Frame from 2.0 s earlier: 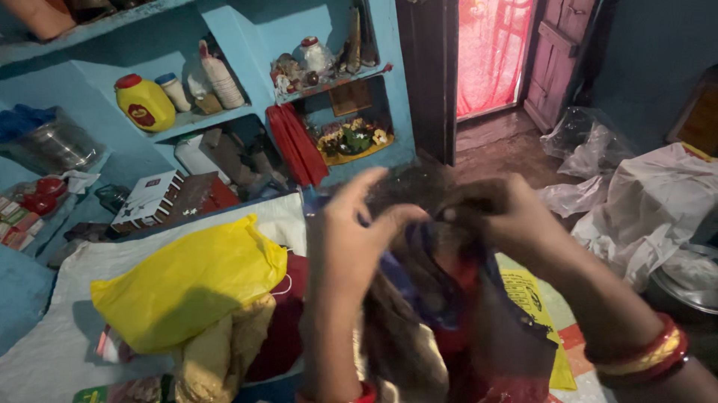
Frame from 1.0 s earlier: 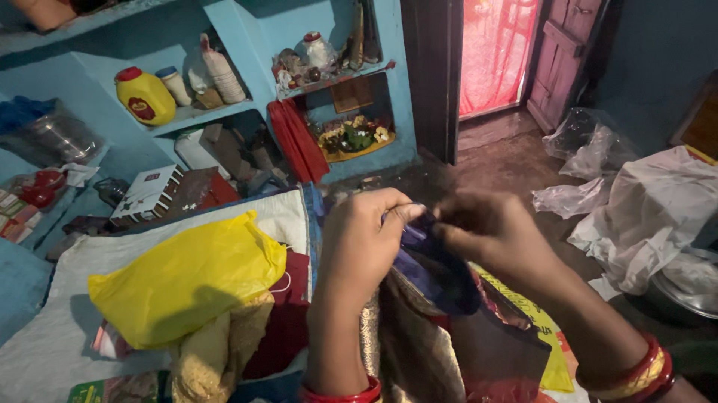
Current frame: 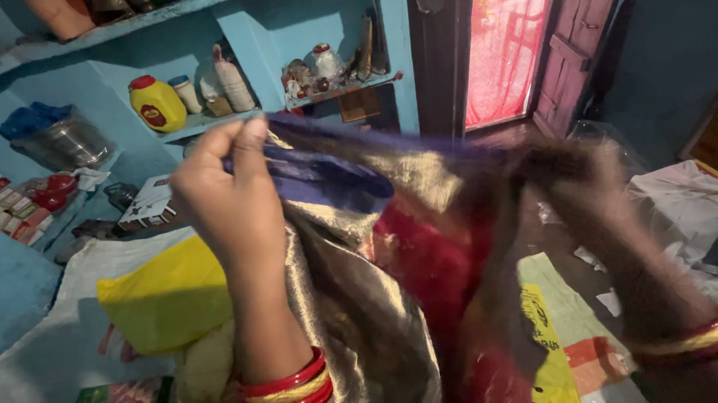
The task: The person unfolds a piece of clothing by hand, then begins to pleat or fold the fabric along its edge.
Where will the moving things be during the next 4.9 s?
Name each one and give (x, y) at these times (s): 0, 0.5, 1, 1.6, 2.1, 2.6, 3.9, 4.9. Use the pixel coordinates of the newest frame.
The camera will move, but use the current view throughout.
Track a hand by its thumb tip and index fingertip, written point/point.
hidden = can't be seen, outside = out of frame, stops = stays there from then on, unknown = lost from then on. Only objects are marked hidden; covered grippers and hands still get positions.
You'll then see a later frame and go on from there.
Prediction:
red and gold saree with blue border: (409, 274) (405, 265) (412, 277) (425, 273) (421, 281) (440, 297) (458, 342) (445, 335)
left hand: (263, 117)/(255, 119) (184, 136)/(187, 133) (138, 125)/(156, 126) (193, 130)/(197, 140) (223, 166)/(236, 174) (292, 182)/(270, 207) (430, 224)/(415, 227) (419, 212)/(413, 213)
right hand: (524, 172)/(508, 164) (523, 159)/(510, 151) (520, 179)/(509, 172) (535, 162)/(524, 154) (520, 179)/(508, 174) (522, 177)/(514, 169) (446, 219)/(435, 203) (456, 234)/(449, 215)

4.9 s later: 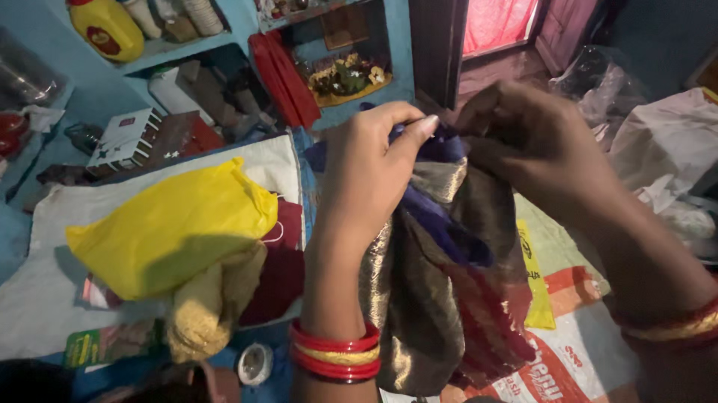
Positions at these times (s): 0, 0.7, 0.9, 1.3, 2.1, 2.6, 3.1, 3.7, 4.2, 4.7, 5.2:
red and gold saree with blue border: (449, 263) (436, 270) (432, 258) (415, 263) (410, 267) (417, 265) (422, 266) (427, 244) (431, 182) (409, 184) (372, 200)
left hand: (430, 125)/(421, 129) (417, 131)/(412, 126) (415, 121)/(412, 116) (403, 116)/(401, 112) (391, 120)/(390, 114) (396, 132)/(393, 127) (366, 131)/(363, 127) (348, 103)/(345, 91) outside outside outside
right hand: (469, 154)/(464, 131) (463, 175)/(459, 152) (474, 164)/(468, 145) (464, 169)/(457, 134) (441, 170)/(442, 163) (475, 165)/(470, 152) (481, 181)/(477, 182) (512, 123)/(507, 119) (540, 57)/(535, 48) outside (482, 65)/(482, 56)

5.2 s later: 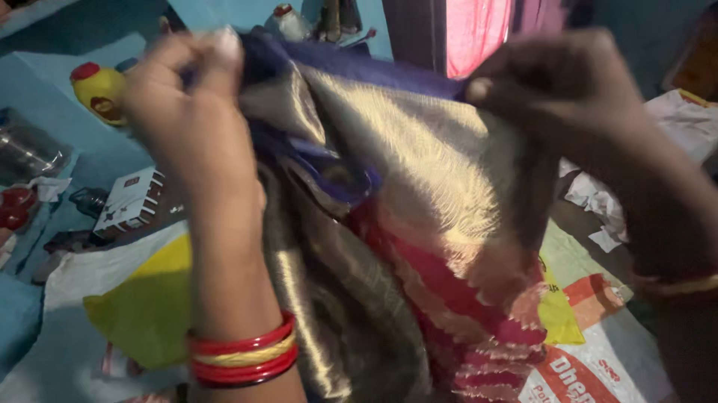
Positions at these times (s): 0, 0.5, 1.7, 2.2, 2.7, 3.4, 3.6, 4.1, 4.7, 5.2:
red and gold saree with blue border: (398, 229) (417, 274) (425, 303) (442, 296) (441, 292) (437, 290) (432, 290) (432, 290) (412, 279) (399, 268)
left hand: (232, 42)/(235, 54) (288, 158)/(294, 162) (337, 193)/(323, 199) (408, 216)/(404, 186) (409, 217)/(408, 209) (404, 209)/(399, 209) (405, 209)/(399, 209) (406, 213)/(399, 212) (339, 171)/(337, 172) (285, 142)/(286, 150)
right hand: (483, 88)/(481, 79) (475, 159)/(473, 161) (446, 206)/(448, 211) (416, 210)/(417, 209) (419, 208)/(425, 219) (432, 221)/(429, 218) (428, 221)/(424, 212) (435, 218)/(428, 210) (443, 217)/(443, 224) (455, 214)/(459, 219)

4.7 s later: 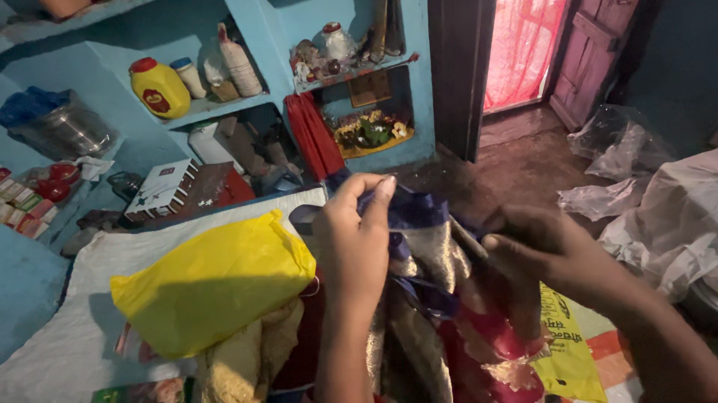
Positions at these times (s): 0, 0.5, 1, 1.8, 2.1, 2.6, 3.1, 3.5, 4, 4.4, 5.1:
red and gold saree with blue border: (449, 308) (436, 294) (423, 289) (412, 291) (407, 293) (430, 205) (478, 196) (474, 184) (454, 280) (448, 281) (462, 293)
left hand: (390, 183)/(386, 184) (343, 146)/(340, 153) (301, 134)/(304, 137) (248, 138)/(254, 140) (244, 152)/(250, 153) (243, 28)/(249, 34) outside outside (349, 144)/(350, 150) (349, 143)/(351, 150) (381, 158)/(383, 165)
right hand: (487, 246)/(485, 253) (496, 244)/(498, 250) (504, 245)/(500, 236) (515, 255)/(512, 255) (511, 250)/(515, 259) (581, 153)/(570, 144) (602, 137)/(594, 130) (627, 129)/(620, 124) (569, 228)/(563, 224) (565, 234)/(556, 229) (555, 266)/(544, 258)

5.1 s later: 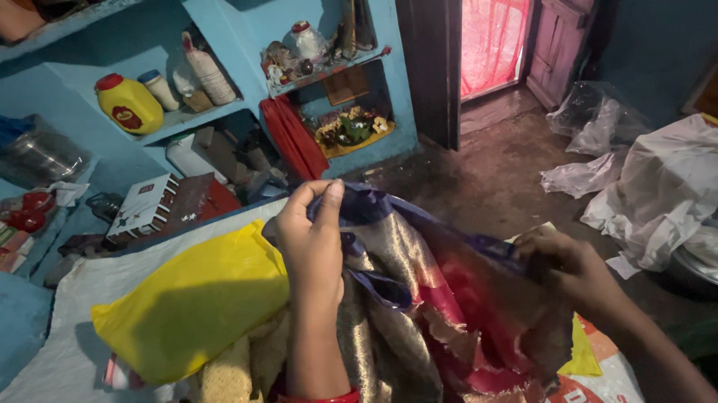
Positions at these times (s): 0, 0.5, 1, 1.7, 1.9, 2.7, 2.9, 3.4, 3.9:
red and gold saree with blue border: (438, 308) (434, 316) (436, 320) (445, 322) (435, 321) (477, 280) (506, 244) (515, 184) (539, 91)
left hand: (337, 185)/(341, 191) (330, 191)/(334, 197) (334, 206)/(337, 212) (332, 216)/(337, 220) (324, 215)/(327, 220) (322, 162)/(322, 162) (306, 95)/(308, 96) outside outside
right hand: (530, 267)/(518, 260) (510, 275)/(518, 267) (542, 276)/(546, 265) (566, 255)/(562, 252) (562, 263)/(566, 260) (588, 219)/(587, 214) (601, 172)/(599, 166) (637, 50)/(632, 39) outside

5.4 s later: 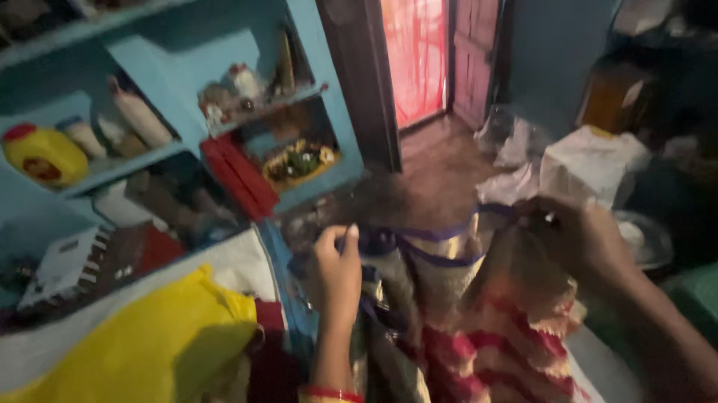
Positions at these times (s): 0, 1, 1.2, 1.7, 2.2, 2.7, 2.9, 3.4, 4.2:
red and gold saree with blue border: (454, 319) (473, 376) (469, 374) (467, 376) (452, 372) (459, 375) (461, 376) (470, 381) (463, 366)
left hand: (352, 230)/(349, 238) (449, 304)/(419, 297) (421, 298)/(406, 296) (408, 296)/(406, 294) (407, 293)/(400, 304) (428, 316)/(402, 309) (422, 313)/(407, 303) (431, 311)/(436, 282) (390, 289)/(385, 298)
right hand: (528, 224)/(520, 211) (559, 327)/(547, 308) (589, 339)/(572, 309) (587, 332)/(583, 318) (566, 303)/(576, 300) (565, 307)/(564, 300) (566, 313)/(562, 302) (543, 317)/(535, 302) (590, 308)/(581, 293)

